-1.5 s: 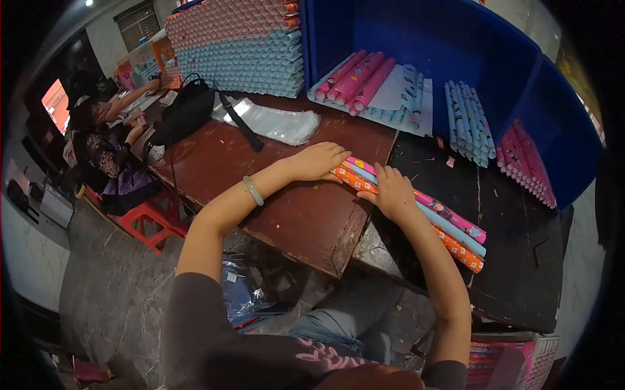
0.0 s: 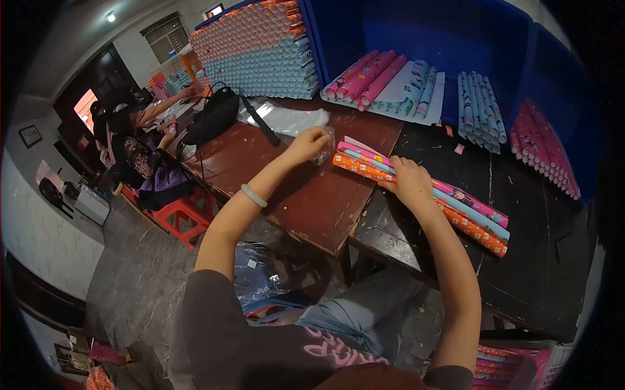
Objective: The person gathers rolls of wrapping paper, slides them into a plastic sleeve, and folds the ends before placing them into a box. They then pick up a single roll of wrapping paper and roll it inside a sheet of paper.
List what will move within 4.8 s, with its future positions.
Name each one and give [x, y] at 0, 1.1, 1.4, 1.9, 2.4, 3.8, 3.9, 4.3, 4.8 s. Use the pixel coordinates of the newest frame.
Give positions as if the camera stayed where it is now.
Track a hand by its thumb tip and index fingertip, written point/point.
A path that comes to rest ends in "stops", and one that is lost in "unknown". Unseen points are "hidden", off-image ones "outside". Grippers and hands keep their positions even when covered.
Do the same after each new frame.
bundle of pink, blue and orange wrapping paper rolls: [426, 193] [435, 199] [439, 197] [435, 199] [434, 201] [440, 209] [440, 207] [439, 210] [435, 210]
clear plastic sleeve: [296, 129] [310, 148] [314, 151] [312, 150] [317, 145] [327, 156] [326, 155] [324, 148] [329, 149]
left hand: [328, 137]/[324, 142] [353, 186]/[364, 169] [354, 189]/[355, 168] [354, 180]/[352, 166] [350, 158]/[348, 150] [368, 209]/[377, 183] [368, 209]/[377, 184] [364, 194]/[370, 176] [358, 189]/[366, 175]
right hand: [383, 185]/[394, 163] [407, 210]/[414, 182] [415, 209]/[422, 180] [410, 212]/[417, 182] [409, 211]/[416, 183] [400, 220]/[407, 183] [383, 214]/[390, 180] [379, 203]/[386, 180] [381, 204]/[387, 181]

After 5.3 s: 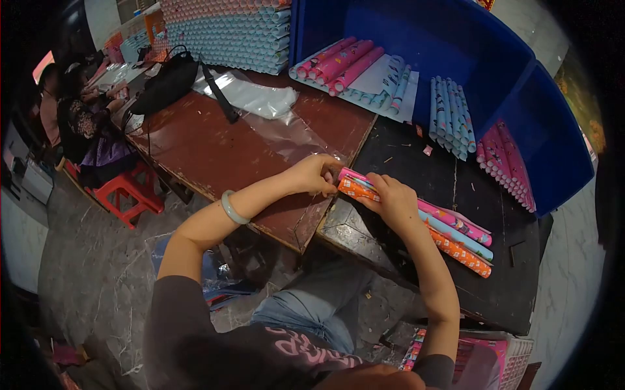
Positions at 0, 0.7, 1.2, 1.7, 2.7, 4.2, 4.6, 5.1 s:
bundle of pink, blue and orange wrapping paper rolls: [421, 215] [428, 225] [432, 227] [434, 227] [409, 219] [379, 211] [351, 195] [372, 208]
clear plastic sleeve: [293, 139] [305, 145] [307, 145] [309, 155] [334, 170] [347, 191] [347, 191] [368, 206]
left hand: [335, 195]/[344, 173] [350, 189]/[362, 151] [358, 205]/[374, 174] [367, 210]/[375, 180] [390, 238]/[415, 191] [409, 262]/[418, 231] [421, 270]/[430, 245] [414, 264]/[442, 217]
right hand: [361, 199]/[370, 178] [366, 194]/[381, 177] [364, 197]/[382, 173] [411, 239]/[430, 200] [436, 262]/[457, 235] [482, 267]/[473, 248] [461, 252]/[445, 231] [459, 270]/[465, 252]

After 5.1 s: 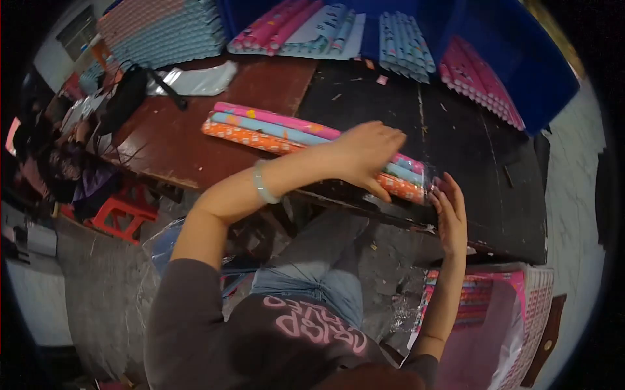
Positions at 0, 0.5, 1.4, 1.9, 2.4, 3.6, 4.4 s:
bundle of pink, blue and orange wrapping paper rolls: [317, 144] [329, 146] [338, 141] [335, 141] [329, 140] [339, 149] [338, 149]
clear plastic sleeve: [317, 144] [338, 150] [340, 144] [339, 146] [336, 144] [348, 155] [346, 154]
left hand: [383, 195]/[401, 137] [358, 175]/[361, 129] [364, 177]/[364, 124] [364, 176]/[363, 124] [364, 178]/[362, 127] [367, 188]/[365, 135] [369, 186]/[366, 136]
right hand: [442, 194]/[445, 174] [479, 195]/[491, 177] [457, 197]/[458, 196] [459, 199]/[459, 197] [457, 202]/[460, 199] [476, 207]/[475, 204] [470, 194]/[468, 199]

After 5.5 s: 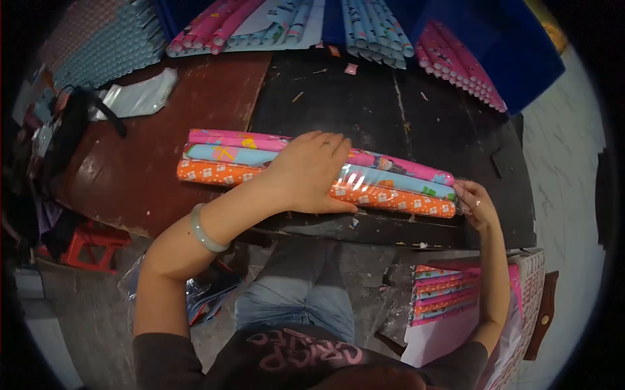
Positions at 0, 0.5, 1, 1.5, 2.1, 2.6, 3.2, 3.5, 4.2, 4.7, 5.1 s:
bundle of pink, blue and orange wrapping paper rolls: [320, 171] [309, 165] [310, 165] [310, 165] [310, 166] [308, 166] [307, 165] [308, 165] [325, 172] [317, 173] [314, 171]
clear plastic sleeve: [327, 172] [317, 163] [319, 164] [320, 164] [320, 164] [318, 164] [317, 164] [316, 163] [334, 175] [324, 174] [325, 163]
right hand: [455, 184]/[449, 185] [458, 184]/[455, 184] [462, 186]/[458, 185] [462, 185]/[459, 183] [462, 183]/[459, 181] [463, 204]/[465, 199] [462, 196]/[461, 198] [459, 195]/[461, 202] [455, 218]/[452, 214] [463, 221]/[464, 218] [465, 214]/[463, 214]

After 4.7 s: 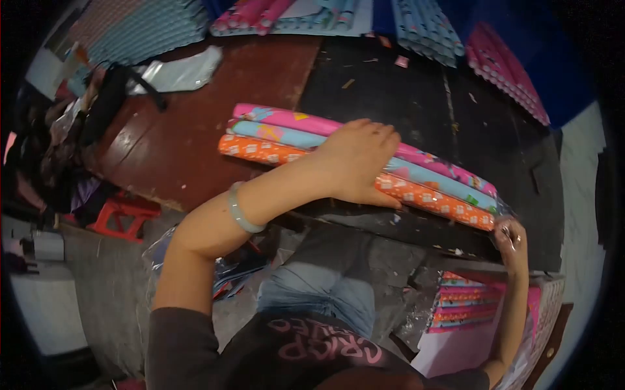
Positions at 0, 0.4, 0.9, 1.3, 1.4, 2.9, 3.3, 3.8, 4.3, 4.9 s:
bundle of pink, blue and orange wrapping paper rolls: [363, 164] [361, 161] [358, 158] [357, 157] [358, 157] [413, 199] [410, 199] [404, 192] [407, 198] [409, 205]
clear plastic sleeve: [369, 166] [369, 155] [363, 157] [363, 155] [364, 155] [430, 207] [459, 234] [459, 233] [447, 224] [425, 216]
right hand: [498, 233]/[500, 230] [501, 226]/[499, 226] [495, 220]/[495, 225] [492, 230]/[495, 231] [491, 231]/[493, 235] [483, 256]/[484, 252] [509, 277]/[510, 259] [494, 280]/[496, 272] [486, 260]/[490, 252] [477, 263]/[485, 256]

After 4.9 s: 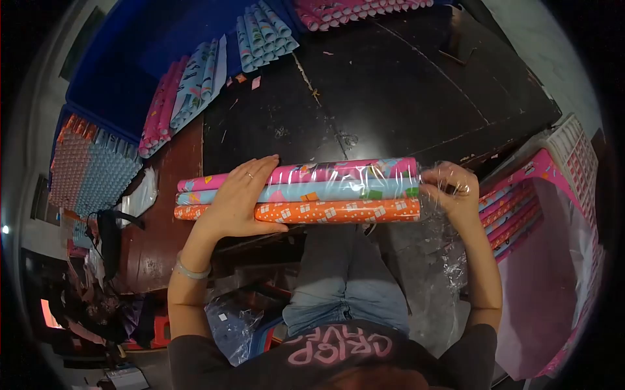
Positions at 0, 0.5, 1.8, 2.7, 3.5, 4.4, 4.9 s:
bundle of pink, blue and orange wrapping paper rolls: [293, 193] [273, 197] [275, 192] stops
clear plastic sleeve: [305, 193] [288, 194] [290, 190] [289, 191] [289, 191] [305, 187] [294, 190]
right hand: [418, 191]/[421, 178] [429, 190]/[428, 180] [431, 187]/[427, 183] [430, 183]/[426, 178] [429, 187]/[431, 186] [437, 177]/[436, 175] [447, 178]/[440, 174]

